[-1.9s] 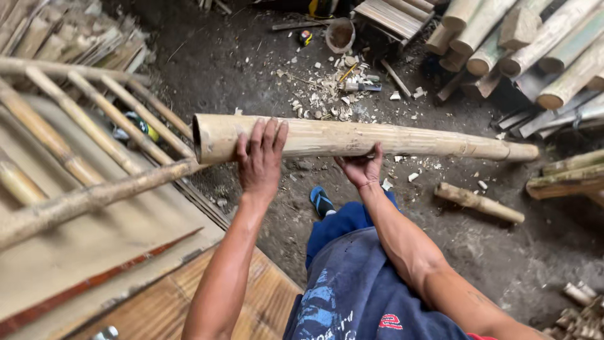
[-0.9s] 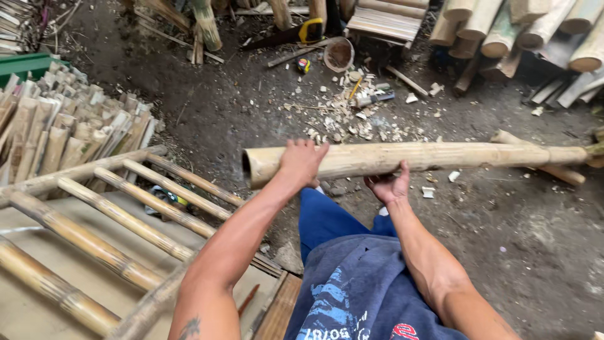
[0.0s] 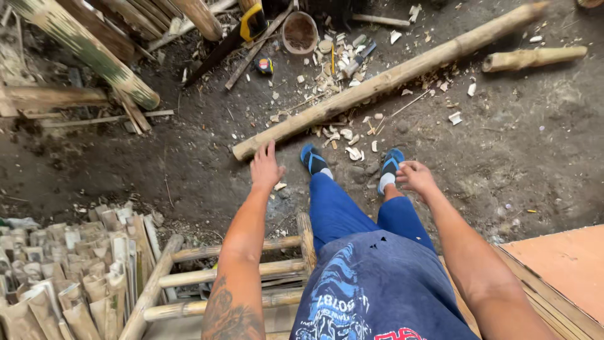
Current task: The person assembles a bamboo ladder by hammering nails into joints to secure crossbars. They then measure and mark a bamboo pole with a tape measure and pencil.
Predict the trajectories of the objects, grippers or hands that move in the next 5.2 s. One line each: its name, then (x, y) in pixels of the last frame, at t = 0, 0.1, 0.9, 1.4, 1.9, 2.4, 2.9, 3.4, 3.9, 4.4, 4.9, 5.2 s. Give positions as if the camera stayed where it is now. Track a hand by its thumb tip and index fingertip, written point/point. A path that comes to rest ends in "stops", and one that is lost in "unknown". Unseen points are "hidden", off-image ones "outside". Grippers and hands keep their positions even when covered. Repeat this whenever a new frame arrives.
left hand: (282, 171)/(271, 145) (286, 178)/(274, 156) (387, 80)/(373, 69) (591, 25)/(580, 16) outside outside outside outside outside outside outside outside
right hand: (402, 166)/(400, 166) (400, 166)/(399, 164) (508, 111)/(499, 112) outside outside outside outside outside outside outside outside outside

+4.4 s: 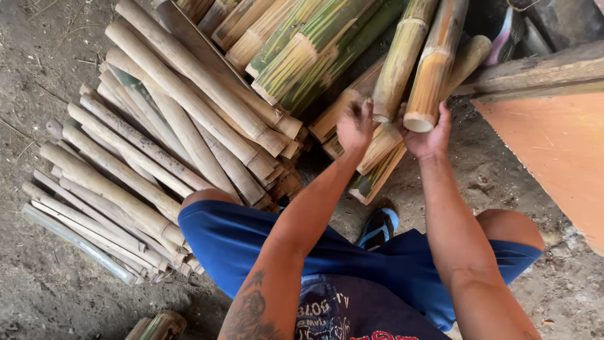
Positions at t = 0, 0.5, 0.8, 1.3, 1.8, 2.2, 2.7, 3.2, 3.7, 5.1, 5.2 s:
short greenish bamboo piece: (401, 59) (400, 72) (401, 94) (427, 250) outside outside outside outside outside outside outside
short orange-brown bamboo piece: (436, 61) (440, 80) (466, 114) (546, 315) outside outside outside outside outside outside outside
left hand: (375, 103)/(364, 102) (375, 104)/(385, 108) (358, 144)/(381, 158) (360, 292)/(368, 311) outside outside outside outside outside outside outside
right hand: (446, 99)/(416, 96) (452, 117)/(418, 114) (477, 177)/(435, 170) outside outside outside outside outside outside outside outside

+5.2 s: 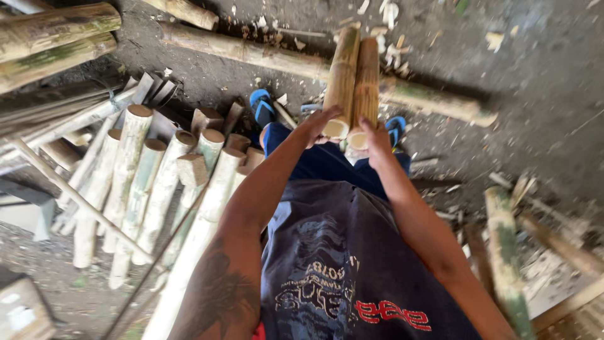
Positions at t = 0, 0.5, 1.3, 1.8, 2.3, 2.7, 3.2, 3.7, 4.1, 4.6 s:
short greenish bamboo piece: (342, 80) (336, 65) hidden hidden hidden hidden hidden (332, 50) stops
short orange-brown bamboo piece: (364, 93) (361, 73) hidden hidden hidden hidden hidden (347, 51) stops
translucent plastic container: (358, 157) (358, 157) (358, 157) (357, 162) (333, 159) (331, 127) (278, 82) (244, 119) (289, 91) (413, 162)
left hand: (340, 109)/(342, 120) (341, 56)/(334, 52) (355, 85)/(359, 81) (349, 114)/(351, 108) (349, 142)/(345, 132) (336, 100)/(338, 96) (274, 91)/(279, 86) (238, 100)/(243, 91) (290, 73)/(293, 61) (394, 160)/(403, 161)
right hand: (361, 119)/(364, 122) (359, 65)/(369, 63) (363, 115)/(373, 123) (367, 148)/(371, 158) (329, 147)/(331, 145) (359, 139)/(358, 135) (303, 104)/(303, 101) (282, 110)/(283, 109) (303, 77)/(317, 63) (408, 168)/(412, 166)

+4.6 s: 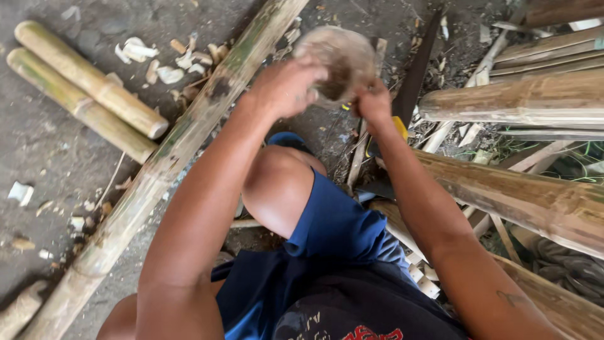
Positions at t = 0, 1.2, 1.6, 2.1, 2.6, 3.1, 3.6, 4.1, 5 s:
long bamboo pole: (184, 137) (184, 137) (168, 142) (192, 161) (205, 160) (217, 165) (207, 161) (218, 156) (216, 154)
translucent plastic container: (335, 64) (451, 67) stops
yellow and black tape measure: (355, 97) (355, 97) (355, 97) (355, 97) (355, 97) (355, 97) (355, 97) (355, 97) (328, 101)
left hand: (310, 98)/(321, 81) (233, 150)/(229, 135) (209, 167)/(177, 146) (215, 181)/(191, 154) (217, 183)/(189, 154) (202, 200)/(185, 163) (194, 197)/(170, 165) (189, 203)/(158, 178) (201, 181)/(167, 153)
right hand: (358, 85)/(360, 77) (257, 128)/(251, 120) (230, 145)/(215, 133) (255, 128)/(252, 102) (250, 141)/(237, 119) (256, 142)/(219, 121) (239, 132)/(211, 113) (235, 139)/(204, 122) (320, 105)/(327, 87)

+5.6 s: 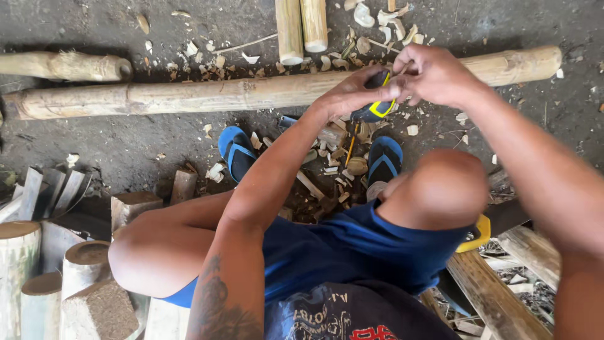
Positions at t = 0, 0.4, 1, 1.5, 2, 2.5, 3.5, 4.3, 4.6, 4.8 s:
yellow and black tape measure: (376, 97) (325, 119) (324, 116) (383, 92) (324, 93) (215, 95) (196, 90) (206, 98) (258, 134) (286, 131)
yellow pencil: (351, 144) (351, 144) (354, 138) (363, 146) (388, 103) (309, 104) (242, 88) (313, 101) (388, 102) (414, 97)
left hand: (395, 92)/(393, 78) (346, 123)/(339, 109) (335, 105)/(331, 104) (396, 80)/(389, 83) (337, 78)/(328, 74) (230, 87)/(220, 83) (212, 88)/(202, 86) (221, 90)/(214, 89) (278, 118)/(275, 117) (306, 114)/(301, 113)
right hand: (392, 82)/(396, 73) (380, 125)/(387, 117) (350, 149)/(355, 148) (358, 148)/(359, 151) (378, 107)/(374, 111) (298, 101)/(298, 99) (235, 88)/(237, 86) (314, 92)/(303, 99) (391, 91)/(380, 88) (409, 90)/(402, 90)

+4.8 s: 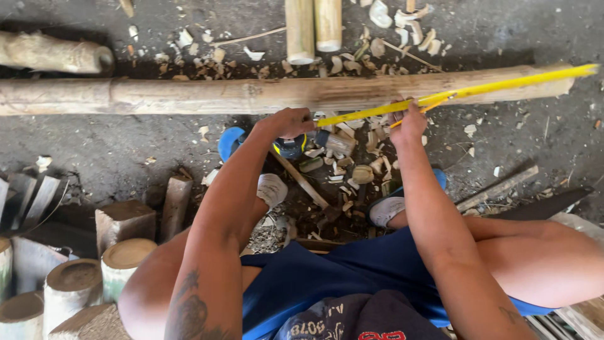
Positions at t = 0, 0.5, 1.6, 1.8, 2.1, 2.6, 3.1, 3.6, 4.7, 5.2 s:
yellow and black tape measure: (291, 144) (300, 110) (342, 108) (342, 111) (343, 113) (342, 113) (342, 115) (335, 157) (224, 114) (214, 109)
yellow pencil: (423, 110) (421, 98) (425, 89) (430, 89) (449, 89) (437, 90) (438, 87) (494, 111) (414, 83) (411, 82)
left hand: (313, 127)/(307, 124) (316, 97)/(306, 91) (351, 89)/(347, 80) (352, 87)/(345, 79) (352, 88)/(343, 83) (353, 88)/(343, 83) (352, 88)/(343, 83) (369, 141)/(355, 139) (232, 98)/(218, 96) (222, 96)/(205, 94)
right hand: (416, 101)/(410, 100) (408, 89)/(410, 96) (417, 83)/(407, 90) (414, 82)/(412, 76) (423, 83)/(425, 80) (415, 87)/(419, 88) (421, 88)/(424, 91) (487, 100)/(475, 96) (388, 84)/(390, 90) (389, 83)/(389, 90)

